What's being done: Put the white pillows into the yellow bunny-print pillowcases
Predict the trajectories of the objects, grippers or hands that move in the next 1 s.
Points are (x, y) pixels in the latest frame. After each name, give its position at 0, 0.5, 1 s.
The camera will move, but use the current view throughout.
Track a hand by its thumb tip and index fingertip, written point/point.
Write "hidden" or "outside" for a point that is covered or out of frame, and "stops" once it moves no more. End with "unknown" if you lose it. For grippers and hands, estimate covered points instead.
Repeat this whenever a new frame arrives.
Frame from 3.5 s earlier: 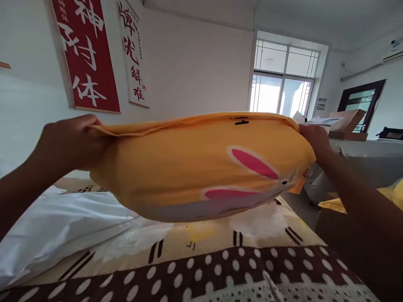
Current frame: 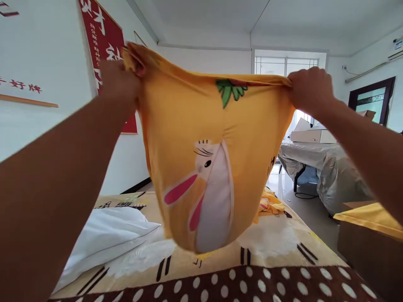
white pillow: (213, 193) (217, 231) (198, 228)
yellow bunny-print pillowcase: (211, 155) (197, 196) (218, 200)
left hand: (150, 70)/(137, 70) (150, 75)/(143, 78) (155, 99)/(156, 89)

